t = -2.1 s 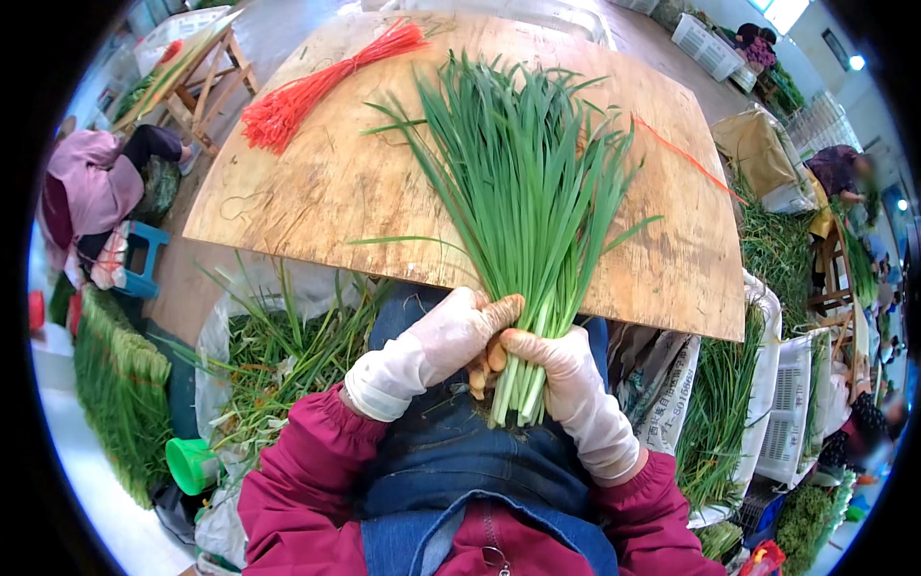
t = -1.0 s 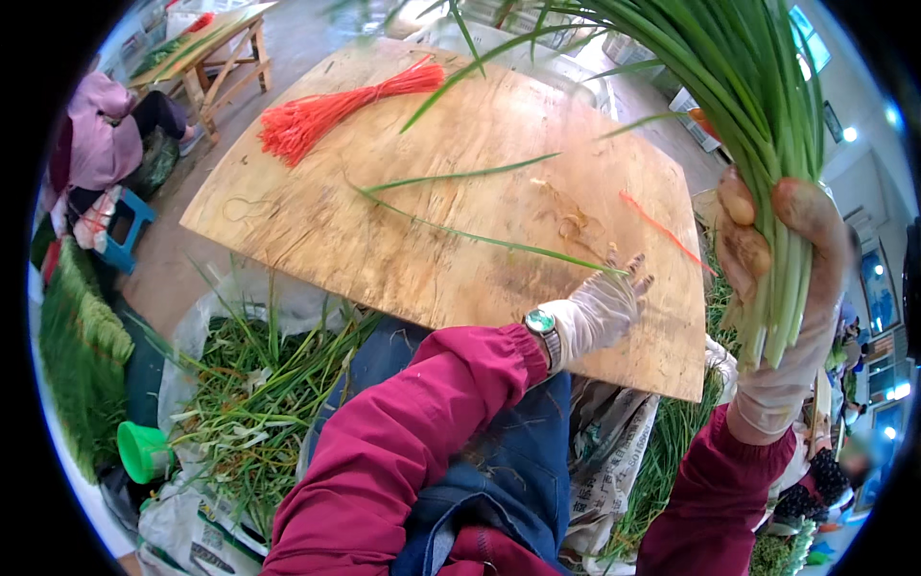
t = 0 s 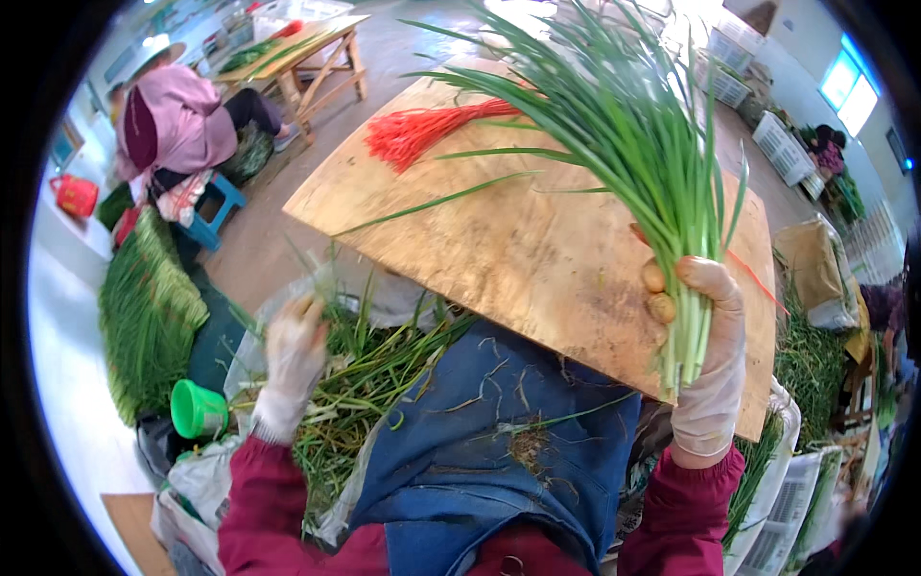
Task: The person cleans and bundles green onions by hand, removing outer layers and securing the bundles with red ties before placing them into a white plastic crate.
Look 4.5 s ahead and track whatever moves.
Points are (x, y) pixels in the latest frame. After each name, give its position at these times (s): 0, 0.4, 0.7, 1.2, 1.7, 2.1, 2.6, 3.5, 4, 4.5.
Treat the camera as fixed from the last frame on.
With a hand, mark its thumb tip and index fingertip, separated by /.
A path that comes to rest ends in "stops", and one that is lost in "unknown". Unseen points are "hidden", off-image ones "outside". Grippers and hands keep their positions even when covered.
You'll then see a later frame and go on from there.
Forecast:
trimmed bunch of green onions: (655, 187) (632, 226) (613, 251) (624, 272) (552, 315) (519, 297) (501, 325) (718, 176) (698, 185) (727, 196)
left hand: (320, 329)/(320, 300) (329, 296)/(338, 273) (376, 421)/(349, 369) (260, 339)/(255, 337) (469, 396)/(470, 370) (508, 378)/(498, 341) (484, 383)/(483, 357) (705, 257)/(687, 139) (693, 250)/(680, 170) (705, 236)/(702, 181)
right hand: (690, 261)/(661, 246) (674, 296)/(628, 270) (656, 325)/(618, 299) (660, 371)/(624, 331) (526, 425)/(521, 410) (430, 454)/(437, 429) (523, 415)/(511, 402) (711, 161)/(719, 130) (671, 189)/(687, 163) (696, 249)/(685, 195)

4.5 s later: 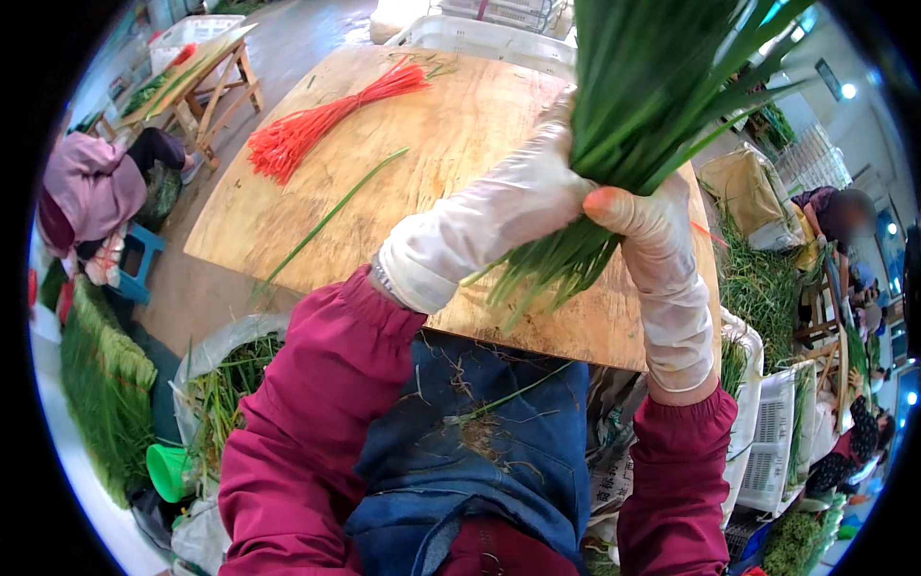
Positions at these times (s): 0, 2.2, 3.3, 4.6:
trimmed bunch of green onions: (633, 130) (716, 345) (722, 391) (709, 346)
left hand: (613, 181)/(603, 120) (527, 419)/(523, 419) (533, 442)/(548, 424) (676, 324)/(690, 316)
right hand: (593, 199)/(581, 137) (772, 362)/(774, 259) (763, 403)/(771, 329) (677, 401)/(658, 355)

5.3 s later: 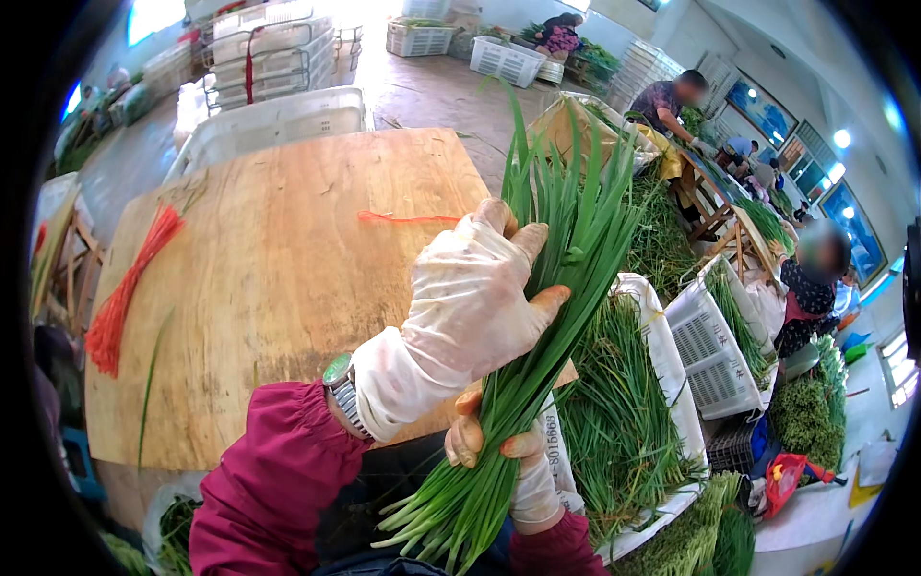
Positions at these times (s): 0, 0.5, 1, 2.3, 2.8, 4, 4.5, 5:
trimmed bunch of green onions: (540, 346) (539, 345) (600, 375) (466, 254) (445, 265) (428, 270) stops
single red tie: (424, 219) (424, 219) (424, 219) (440, 292) hidden (499, 274) stops
left hand: (550, 295)/(530, 234) (537, 298)/(532, 235) (397, 175)/(398, 164) (417, 298)/(415, 293) (414, 296)/(409, 286) (368, 355)/(378, 344) (532, 490)/(553, 474) (527, 502)/(553, 491)
right hand: (516, 450)/(460, 397) (523, 452)/(465, 400) (601, 429)/(567, 370) (455, 217)/(457, 219) (427, 231)/(436, 225) (602, 280)/(598, 256) (664, 490)/(664, 488) (568, 534)/(612, 507)

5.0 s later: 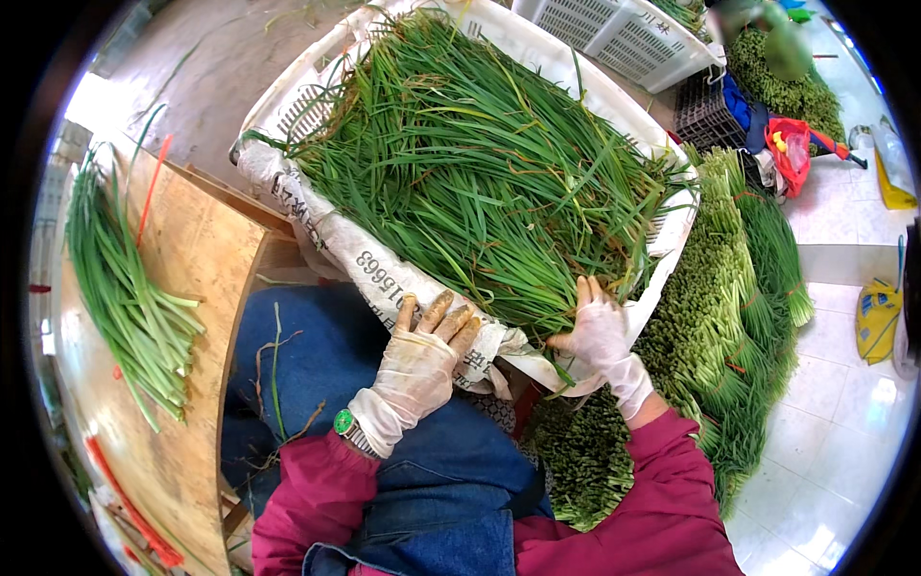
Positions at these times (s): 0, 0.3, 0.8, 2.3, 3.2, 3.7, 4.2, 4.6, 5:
untrimmed bunch of green onions: (504, 259) (504, 259) (504, 261) (445, 275) (444, 274) (446, 284) (445, 288) (415, 379) (178, 491)
left hand: (454, 359)/(476, 324) (456, 358)/(477, 321) (459, 354)/(475, 319) (428, 312)/(452, 306) (419, 312)/(446, 311) (437, 315)/(453, 309) (440, 332)/(466, 332) (430, 479)/(437, 447) outside
right hand: (555, 337)/(589, 274) (559, 326)/(579, 273) (567, 313)/(575, 268) (597, 295)/(599, 297) (516, 260)/(519, 270) (532, 341)/(540, 335) (485, 351)/(479, 358) (467, 482)/(445, 488) outside

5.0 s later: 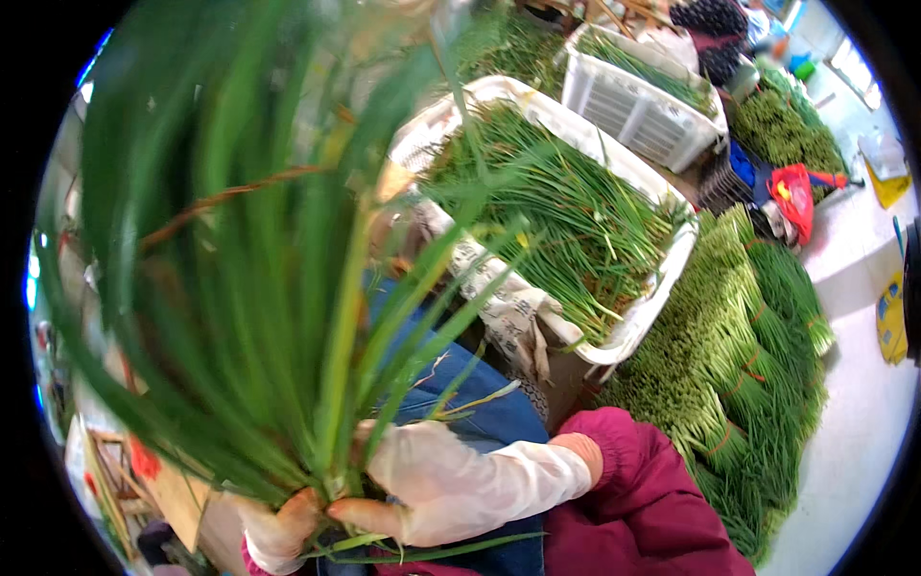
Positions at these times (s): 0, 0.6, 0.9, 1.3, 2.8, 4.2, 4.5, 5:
untrimmed bunch of green onions: (266, 288) (248, 437) (258, 434) (248, 431) (81, 323) (104, 278) (111, 262) (118, 268)
left hand: (307, 485)/(276, 433) (309, 530)/(306, 506) (233, 513)/(253, 499) (220, 458)/(236, 435) (66, 361)/(50, 337) (201, 320)/(178, 313) (197, 330)/(173, 318) (203, 322)/(196, 309)
right hand: (341, 513)/(323, 448) (325, 503)/(342, 495) (311, 330)/(334, 333) (221, 414)/(237, 403) unknown

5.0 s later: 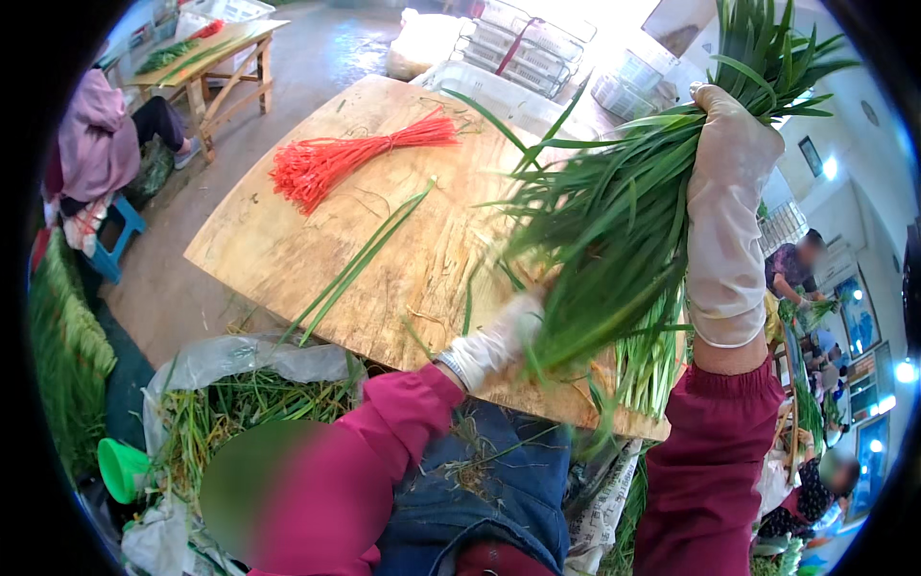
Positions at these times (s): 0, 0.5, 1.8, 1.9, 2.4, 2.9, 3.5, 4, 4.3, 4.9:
untrimmed bunch of green onions: (633, 216) (656, 227) (651, 353) (592, 362) (517, 325) (532, 316) (528, 312) (521, 296) stops
handful of onion scraps: hidden hidden hidden hidden (387, 466) (200, 459) hidden hidden hidden hidden
left hand: (558, 315)/(555, 289) (493, 296)/(496, 277) (502, 175)/(578, 179) (409, 256)/(480, 255) (398, 436)/(414, 414) (213, 476)/(201, 450) (455, 417)/(443, 398) (255, 447)/(242, 419) (480, 436)/(451, 405) (307, 482)/(305, 465)
right hand: (709, 98)/(707, 107) (755, 111)/(749, 125) (794, 101)/(781, 105) (731, 127)/(718, 131) (633, 218)/(626, 223) (649, 226)/(647, 234) (644, 242)/(638, 246) (639, 254)/(633, 260) (641, 256)/(636, 264) (634, 251)/(629, 263)

